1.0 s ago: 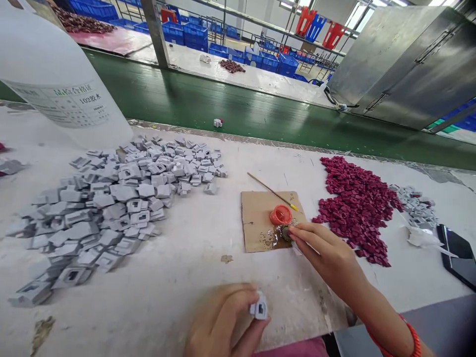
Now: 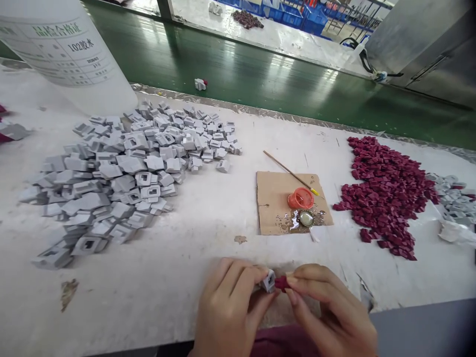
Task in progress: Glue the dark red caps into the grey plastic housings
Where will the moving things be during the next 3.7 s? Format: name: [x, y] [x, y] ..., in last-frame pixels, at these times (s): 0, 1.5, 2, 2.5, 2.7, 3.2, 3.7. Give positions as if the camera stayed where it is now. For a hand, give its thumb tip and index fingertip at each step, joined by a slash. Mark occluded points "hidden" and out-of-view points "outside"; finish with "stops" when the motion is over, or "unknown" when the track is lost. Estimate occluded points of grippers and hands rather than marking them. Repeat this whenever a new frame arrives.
grey plastic housing: [268, 281] [147, 30] [147, 30] hidden hidden hidden hidden
dark red cap: [282, 283] [161, 26] [161, 26] hidden hidden hidden hidden
grey plastic housing: hidden hidden [229, 215] [267, 288] [270, 295] [273, 300] hidden
dark red cap: hidden hidden [380, 255] [369, 237] [375, 240] [331, 222] [308, 217]
left hand: [266, 283]/[269, 283] [255, 145]/[253, 137] [241, 216]/[240, 204] [275, 307]/[261, 286] [280, 311]/[266, 300] [279, 313]/[268, 285] unknown

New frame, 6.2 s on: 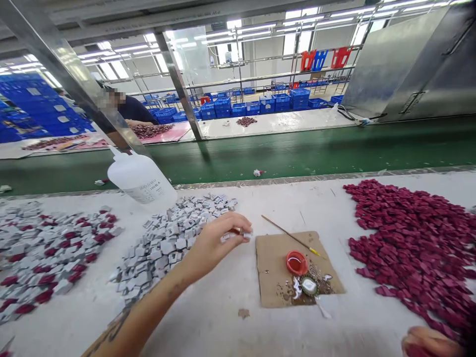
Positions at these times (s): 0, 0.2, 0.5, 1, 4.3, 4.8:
grey plastic housing: [244, 231] [250, 314] outside outside hidden hidden
dark red cap: hidden hidden [320, 293] [306, 288] hidden hidden
dark red cap: hidden hidden hidden hidden [334, 295] [304, 288]
left hand: [246, 234]/[252, 237] [249, 331]/[244, 325] outside outside unknown

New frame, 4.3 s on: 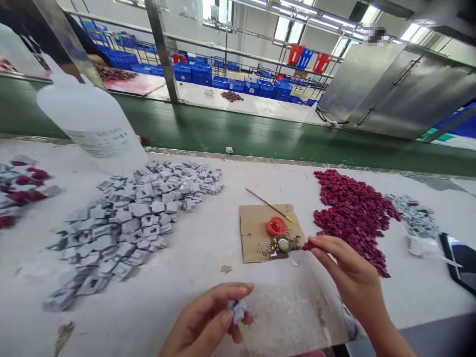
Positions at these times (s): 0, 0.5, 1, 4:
dark red cap: [308, 245] [284, 243] [268, 307] hidden
right hand: [318, 252]/[310, 243] [294, 247]/[284, 242] [283, 314]/[272, 306] [308, 261]/[305, 250]

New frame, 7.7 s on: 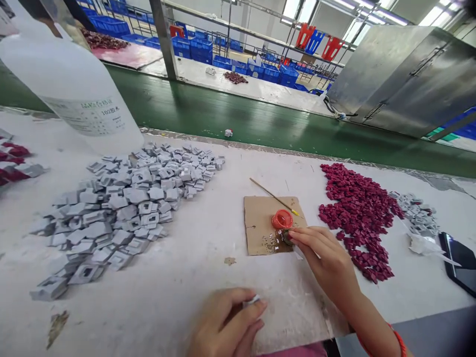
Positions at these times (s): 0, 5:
right hand: [300, 240]/[290, 236] [305, 257]/[299, 247]

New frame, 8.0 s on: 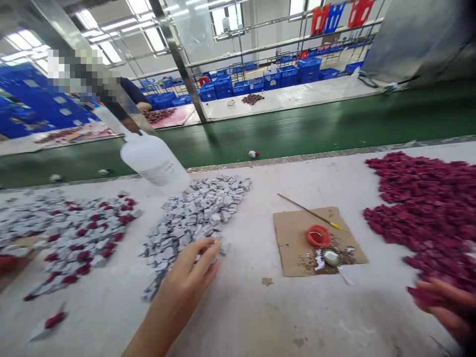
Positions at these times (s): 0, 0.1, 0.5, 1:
grey plastic housing: [217, 248] [219, 277] [251, 298] [295, 327]
dark red cap: hidden hidden [336, 260] [333, 296]
left hand: [212, 263]/[221, 249] [221, 283]/[224, 267] unknown

